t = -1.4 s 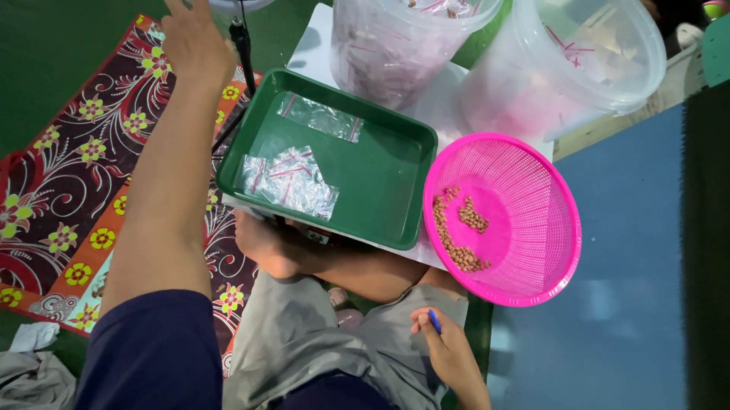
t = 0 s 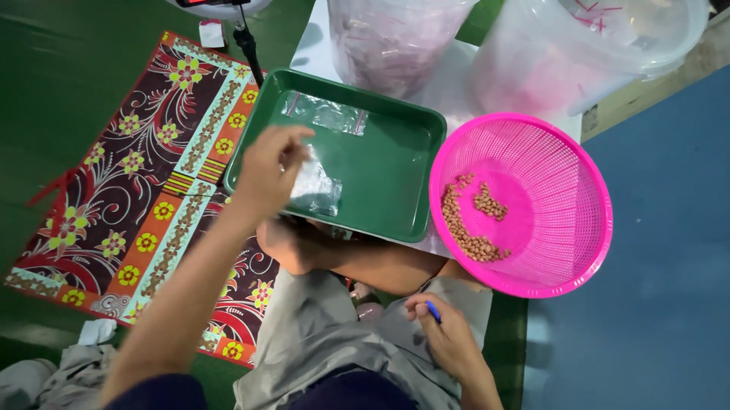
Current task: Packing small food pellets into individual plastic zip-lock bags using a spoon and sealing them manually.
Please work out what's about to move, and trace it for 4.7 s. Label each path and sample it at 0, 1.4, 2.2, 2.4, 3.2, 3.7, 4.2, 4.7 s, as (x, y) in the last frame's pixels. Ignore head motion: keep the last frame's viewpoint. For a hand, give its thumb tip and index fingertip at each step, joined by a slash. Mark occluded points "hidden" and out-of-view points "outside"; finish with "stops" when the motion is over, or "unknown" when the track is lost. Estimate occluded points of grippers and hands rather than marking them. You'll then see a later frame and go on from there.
blue plastic spoon: (438, 319) (421, 315) (415, 310) (415, 311) (417, 304) (416, 303) (418, 302) (524, 287)
small clear zip-lock bag: (306, 157) (376, 291) (374, 297) (373, 296) (376, 303) (374, 305) (376, 305) (374, 292)
left hand: (304, 156)/(312, 139) (357, 284)/(363, 274) (370, 307)/(376, 283) (373, 314)/(378, 290) (365, 307)/(374, 302) (357, 313)/(372, 298) (359, 305)/(369, 297) (362, 298)/(365, 291)
right hand: (419, 307)/(409, 307) (394, 303)/(391, 291) (380, 310)/(385, 301) (381, 312)/(383, 304) (390, 311)/(390, 310) (387, 309)/(390, 310) (416, 287)/(411, 288) (621, 333)/(568, 298)

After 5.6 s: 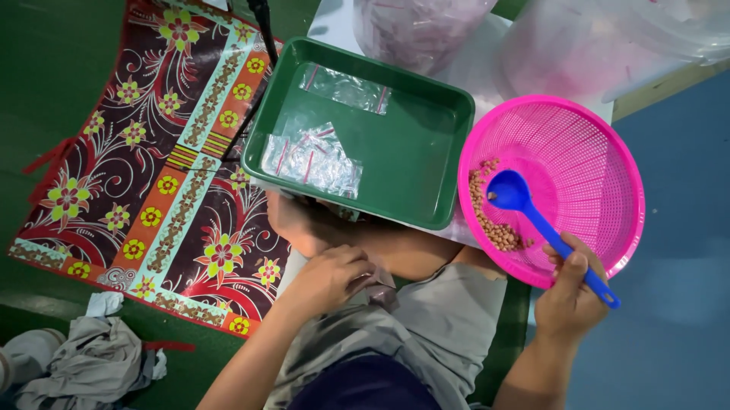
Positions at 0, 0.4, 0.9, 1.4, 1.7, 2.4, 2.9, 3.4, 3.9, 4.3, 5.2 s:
blue plastic spoon: (545, 228) (548, 228) (547, 228) (546, 229) (546, 229) (546, 228) (544, 227) (542, 226) (541, 227) (541, 227) (563, 215)
small clear zip-lock bag: (381, 281) (379, 280) (379, 280) (379, 280) (379, 280) (379, 280) (378, 278) (377, 279) (377, 279) (377, 279) (350, 180)
left hand: (371, 280)/(368, 272) (373, 281)/(368, 273) (372, 281)/(369, 272) (371, 281)/(368, 273) (371, 281)/(368, 272) (371, 281)/(369, 272) (370, 280)/(368, 271) (370, 280)/(369, 273) (369, 280)/(369, 273) (369, 280)/(368, 272) (335, 195)/(330, 186)
right hand: (580, 252)/(564, 237) (582, 252)/(568, 236) (582, 251)/(565, 236) (580, 250)/(565, 237) (580, 250)/(565, 236) (578, 250)/(563, 236) (577, 249)/(562, 234) (574, 248)/(560, 234) (573, 249)/(560, 234) (574, 249)/(560, 234) (605, 248)/(587, 226)

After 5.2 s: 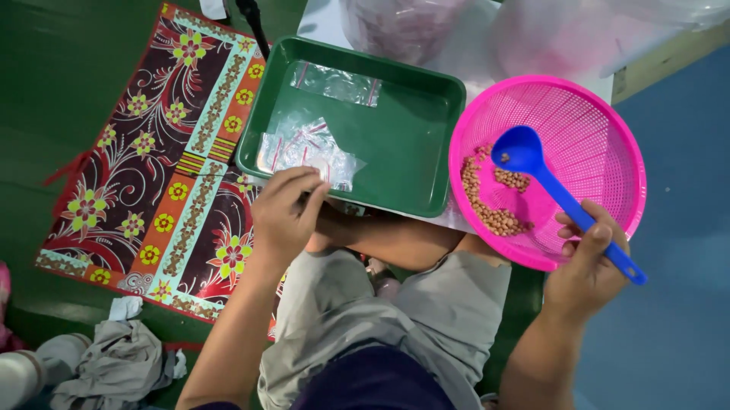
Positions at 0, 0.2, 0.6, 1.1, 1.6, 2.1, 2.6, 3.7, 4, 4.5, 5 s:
blue plastic spoon: (560, 195) (557, 194) (483, 182) (410, 188) (472, 297) (439, 286) (436, 295) (451, 289) stops
small clear zip-lock bag: (340, 171) (347, 163) (372, 158) (366, 156) (371, 232) (393, 279) (389, 282) hidden hidden hidden hidden
small clear zip-lock bag: (317, 79) (317, 79) (317, 79) (317, 79) (317, 79) (317, 79) (317, 79) (317, 79) (317, 79) (334, 84) (347, 102)
small clear zip-lock bag: (356, 89) (356, 89) (356, 89) (356, 89) (356, 89) (356, 89) (356, 89) (356, 89) (356, 89) (364, 93) (368, 114)
left hand: (325, 187)/(319, 179) (340, 175)/(329, 161) (380, 173)/(362, 161) (374, 170)/(360, 154) (371, 239)/(365, 232) (384, 281)/(392, 267) (390, 280)/(389, 284) (433, 40)/outside (368, 129)/(361, 93) (359, 133)/(352, 106) (356, 127)/(351, 125)
right hand: (603, 226)/(586, 205) (598, 228)/(582, 204) (531, 231)/(517, 195) (427, 243)/(427, 215) (464, 293)/(458, 271) (398, 283)/(399, 274) (402, 282)/(399, 280) (404, 269)/(412, 285) (401, 273)/(418, 284) stops

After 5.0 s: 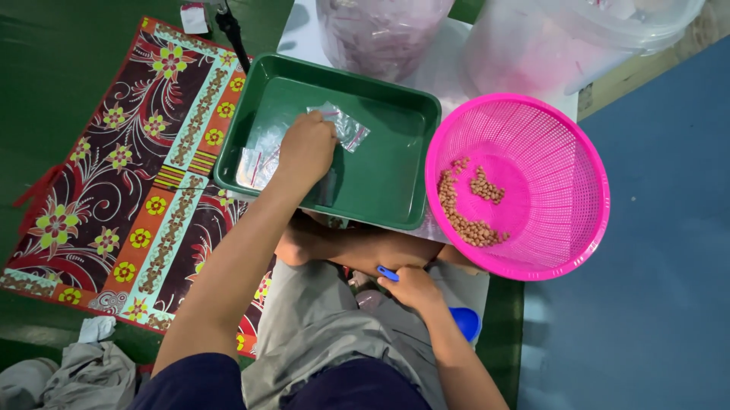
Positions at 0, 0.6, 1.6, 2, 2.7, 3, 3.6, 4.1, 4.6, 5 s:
blue plastic spoon: (427, 298) (431, 312) (420, 307) (420, 302) (420, 291) (412, 293) (417, 292) (413, 307) (411, 294) (408, 292)
small clear zip-lock bag: (325, 117) (347, 176) (374, 272) (377, 267) (366, 283) (368, 291) (368, 279) (364, 277) (367, 290) (370, 292)
left hand: (334, 141)/(329, 139) (343, 177)/(340, 175) (365, 279)/(367, 269) (360, 269)/(365, 261) (364, 283)/(369, 275) (365, 287)/(371, 283) (358, 291)/(362, 290) (364, 298)/(364, 296) (361, 287)/(362, 286) (364, 291)/(363, 291)
right hand: (380, 282)/(400, 291) (390, 292)/(396, 295) (382, 292)/(387, 280) (393, 275)/(395, 273) (383, 287)/(385, 279) (376, 293)/(377, 288) (375, 291)/(388, 287) (373, 292)/(379, 288) stops

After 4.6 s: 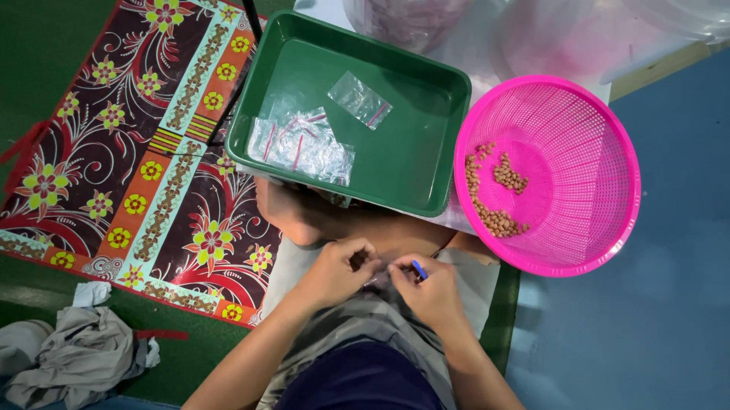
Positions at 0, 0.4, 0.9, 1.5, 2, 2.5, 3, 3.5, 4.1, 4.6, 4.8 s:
blue plastic spoon: (423, 276) (420, 274) (419, 274) (436, 285) (595, 249) (532, 221) (559, 213) (436, 197) (425, 282) (442, 290) (442, 287)
small clear zip-lock bag: (382, 270) (385, 273) (385, 272) (382, 269) (380, 241) (393, 239) (409, 201) (390, 158) (397, 259) (405, 262) (403, 260)
left hand: (373, 266)/(373, 265) (376, 271)/(376, 271) (378, 268)/(380, 271) (369, 280)/(368, 280) (369, 257)/(378, 245) (388, 248)/(393, 243) (407, 203)/(406, 198) (401, 170)/(382, 159) (385, 267)/(395, 244) outside outside
right hand: (390, 272)/(394, 270) (389, 273)/(394, 272) (390, 271)/(392, 270) (393, 279)/(401, 279) (656, 305)/(623, 272) (544, 239)/(541, 225) (594, 246)/(574, 222) (445, 244)/(446, 221) (395, 275)/(399, 256) (420, 266)/(417, 262) (416, 268)/(414, 263)

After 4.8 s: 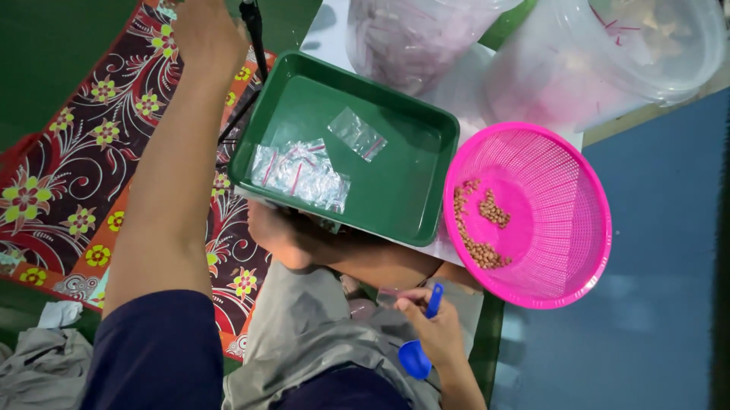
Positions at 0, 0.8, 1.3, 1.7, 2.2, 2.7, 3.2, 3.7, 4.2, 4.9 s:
blue plastic spoon: (428, 326) (409, 330) (409, 329) (412, 324) (431, 324) (459, 337) (610, 305) (518, 66) (418, 336) (443, 371)
small clear zip-lock bag: (391, 297) (367, 300) (368, 307) (368, 305) (407, 287) (428, 297) (726, 261) hidden hidden hidden
small clear zip-lock bag: hidden hidden hidden hidden hidden hidden hidden hidden (332, 167) (342, 191)
left hand: (232, 22)/(212, 9) (366, 309)/(370, 276) (368, 311)/(372, 306) (369, 310)/(371, 305) (235, 39)/outside (220, 19)/outside (290, 146)/(262, 85) (294, 248)/(286, 212) (338, 185)/(337, 162) (341, 192)/(339, 187)
right hand: (403, 305)/(401, 300) (384, 313)/(381, 306) (382, 315)/(381, 307) (383, 313)/(383, 306) (415, 298)/(416, 292) (446, 312)/(445, 304) outside (486, 90)/(514, 50) (391, 353)/(393, 335) (411, 353)/(405, 339)

